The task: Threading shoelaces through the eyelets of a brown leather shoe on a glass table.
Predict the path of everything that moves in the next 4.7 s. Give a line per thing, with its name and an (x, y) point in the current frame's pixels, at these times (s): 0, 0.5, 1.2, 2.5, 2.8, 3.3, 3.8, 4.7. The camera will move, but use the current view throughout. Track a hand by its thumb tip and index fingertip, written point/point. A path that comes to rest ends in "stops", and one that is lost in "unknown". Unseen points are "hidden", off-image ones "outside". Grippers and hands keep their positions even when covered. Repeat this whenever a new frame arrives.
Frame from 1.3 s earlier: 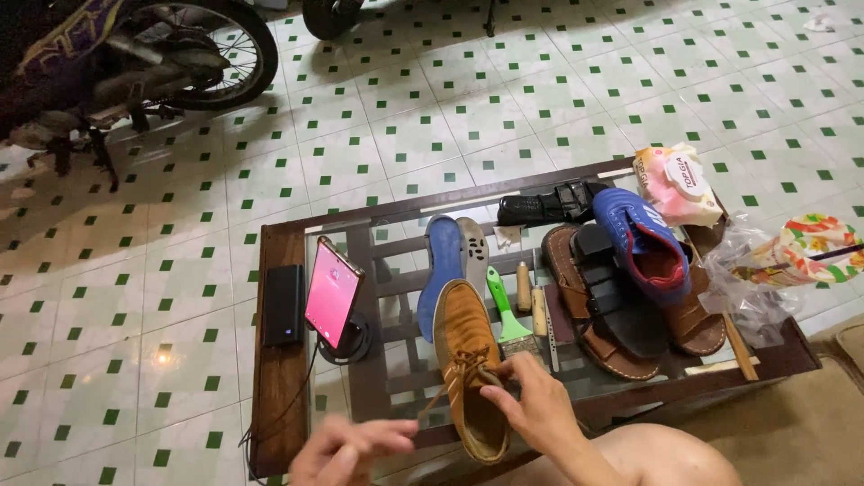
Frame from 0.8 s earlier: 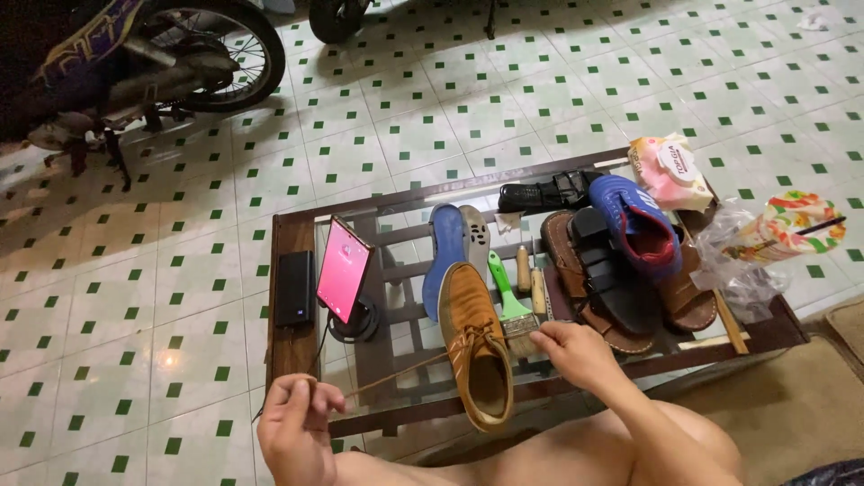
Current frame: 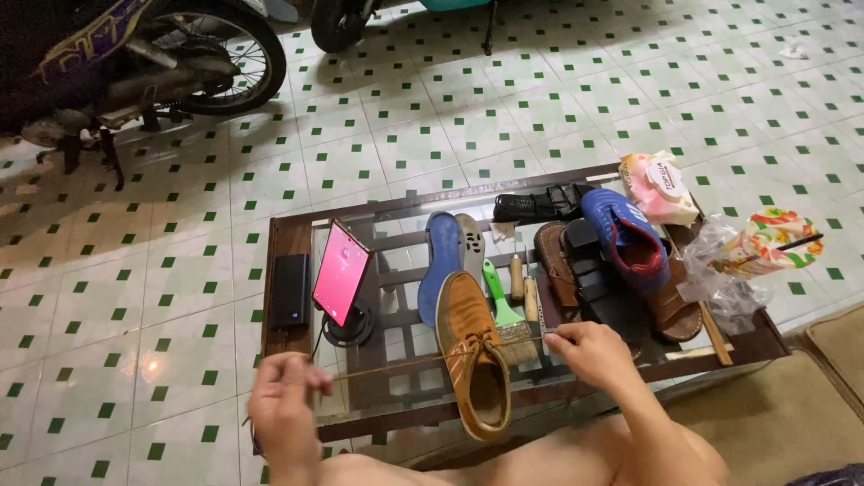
brown shoelace: (473, 350) (478, 351) (493, 344) (491, 349) (490, 348) (485, 348) (486, 352) (475, 352)
left hand: (296, 360)/(310, 367) (280, 358)/(290, 362) (430, 332)/(431, 345) (432, 323)/(433, 326) (425, 327)/(435, 327) (436, 329)/(446, 328) (433, 336)/(447, 327) (463, 323)/(442, 331)
right hand: (548, 337)/(551, 351) (559, 340)/(567, 358) (602, 337)/(592, 359) (626, 281)/(603, 279) (641, 285)/(622, 276) (582, 297)/(568, 288) (553, 310)/(544, 311) (505, 335)/(498, 331)

